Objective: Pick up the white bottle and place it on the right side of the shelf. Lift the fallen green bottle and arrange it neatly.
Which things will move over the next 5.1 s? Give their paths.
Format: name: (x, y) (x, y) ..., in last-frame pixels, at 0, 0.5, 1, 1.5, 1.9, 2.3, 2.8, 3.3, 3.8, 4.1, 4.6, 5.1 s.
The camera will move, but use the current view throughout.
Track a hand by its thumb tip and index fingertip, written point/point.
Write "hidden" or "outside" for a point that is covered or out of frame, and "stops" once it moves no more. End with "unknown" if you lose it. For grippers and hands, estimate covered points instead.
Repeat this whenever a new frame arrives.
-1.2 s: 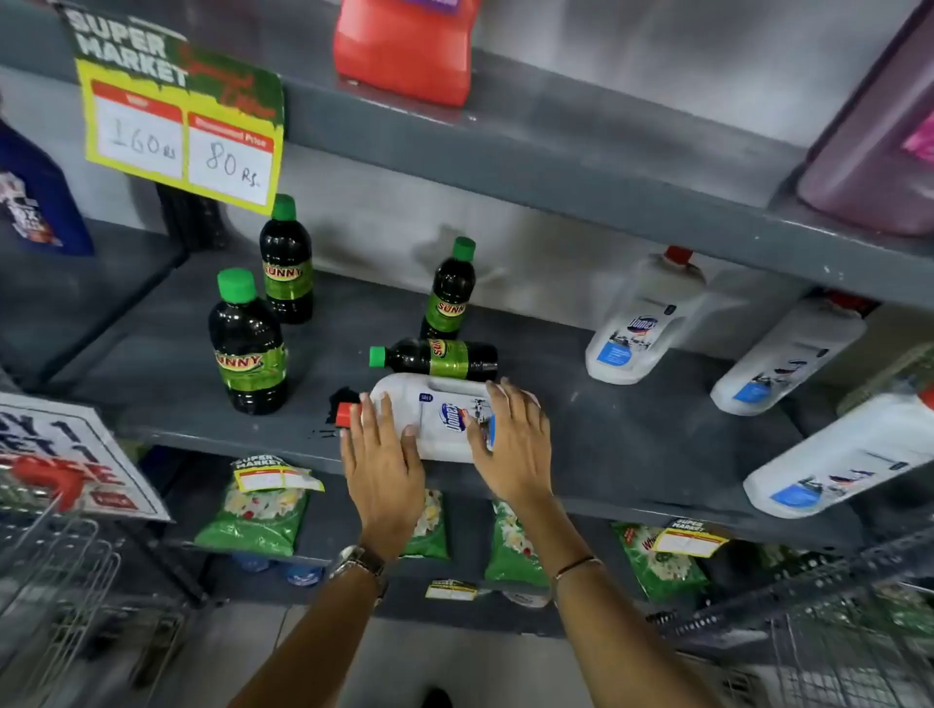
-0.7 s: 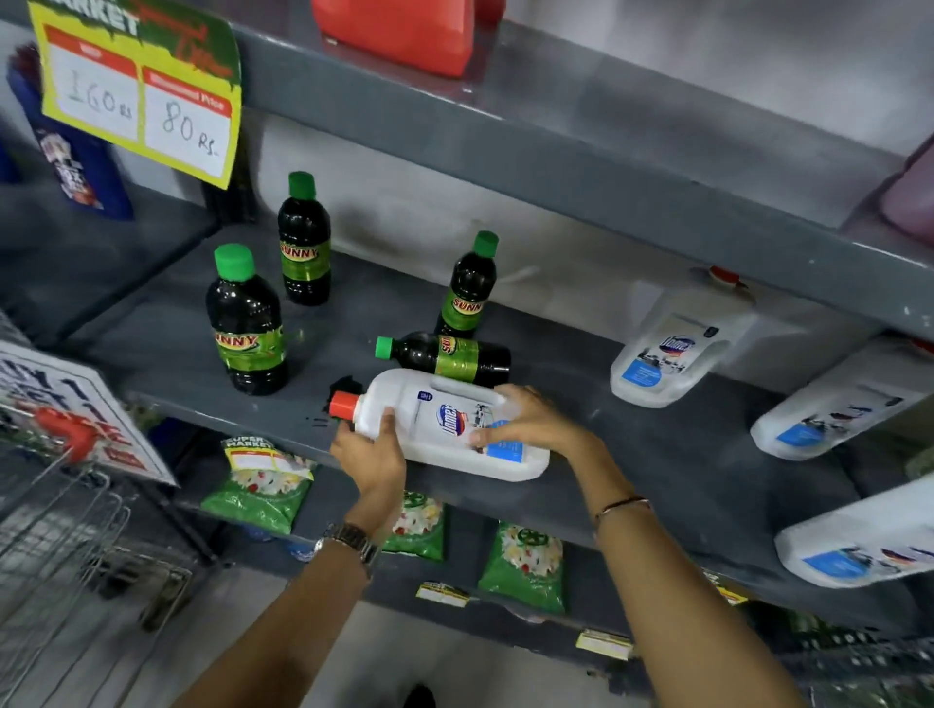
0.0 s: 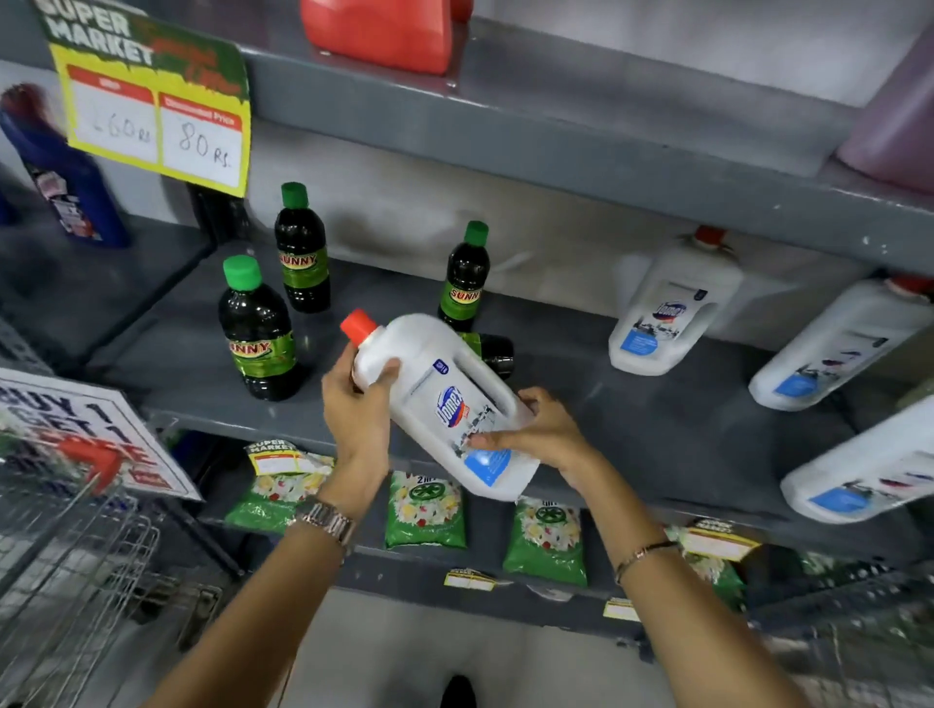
white Domex bottle with red cap: (445, 406) (521, 356) (614, 376) (723, 407) (742, 406) stops
dark Sunny bottle with green cap: (476, 352) (476, 352) (476, 352) (476, 352) (476, 352) (451, 354) (457, 400) (430, 371) (446, 384) (462, 358) (474, 365) (447, 370)
left hand: (398, 357)/(367, 336) (516, 305)/(486, 247) (620, 335)/(606, 273) (762, 373)/(752, 319) (757, 387)/(741, 326) (407, 349)/(370, 352) (433, 356)/(415, 366) (414, 325)/(418, 299) (437, 359)/(451, 316) (441, 349)/(446, 325) (441, 381)/(448, 352) (429, 422)/(426, 371)
right hand: (472, 443)/(506, 404) (499, 419)/(555, 395) (593, 426)/(650, 411) (692, 452)/(744, 439) (690, 453)/(746, 451) (482, 361)/(503, 320) (445, 418)/(478, 412) (411, 412)/(437, 401) (417, 437)/(454, 393) (435, 404)/(479, 364) (457, 421)/(484, 369) (430, 431)/(457, 380)

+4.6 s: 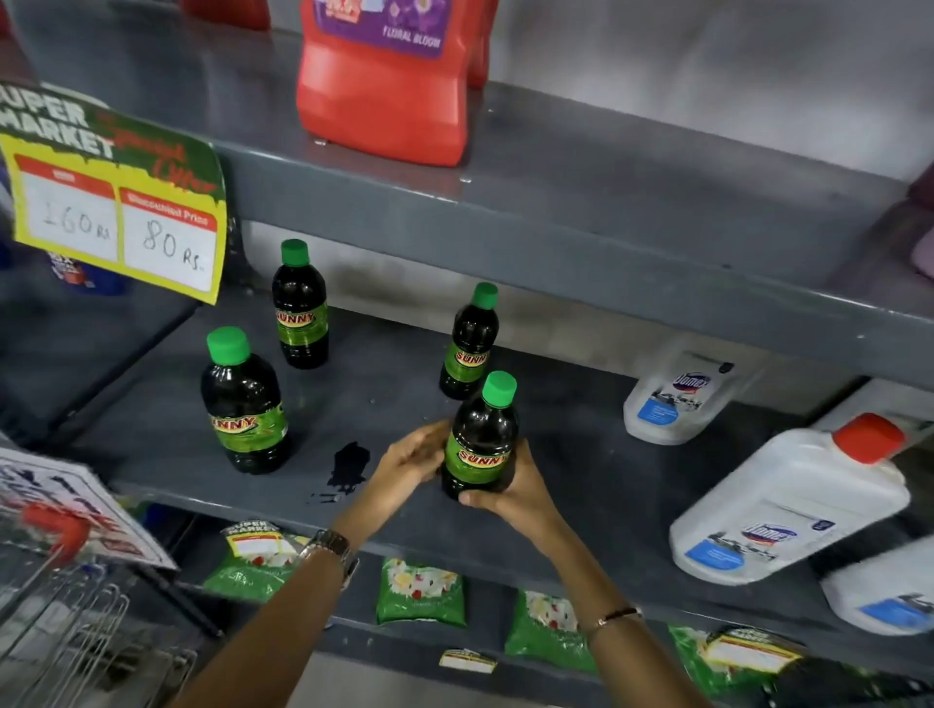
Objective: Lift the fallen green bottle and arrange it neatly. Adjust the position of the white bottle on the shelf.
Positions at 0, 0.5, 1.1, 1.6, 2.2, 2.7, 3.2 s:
white Domex bottle with red cap: (788, 502) (788, 502) (788, 502) (788, 502) (788, 502) (752, 501) (739, 493)
dark Sunny bottle with green cap: (480, 442) (452, 446) (440, 444) stops
left hand: (443, 457)/(453, 424) (428, 503)/(427, 443) (415, 498)/(416, 441) (398, 505)/(378, 460) (721, 501)/(689, 461) (740, 484)/(722, 477) (709, 474)/(701, 471)
right hand: (459, 502)/(491, 442) (429, 514)/(461, 451) (422, 511)/(452, 455) (488, 520)/(514, 480) (888, 520)/(884, 511) (833, 496)/(814, 494) (821, 495)/(799, 492)

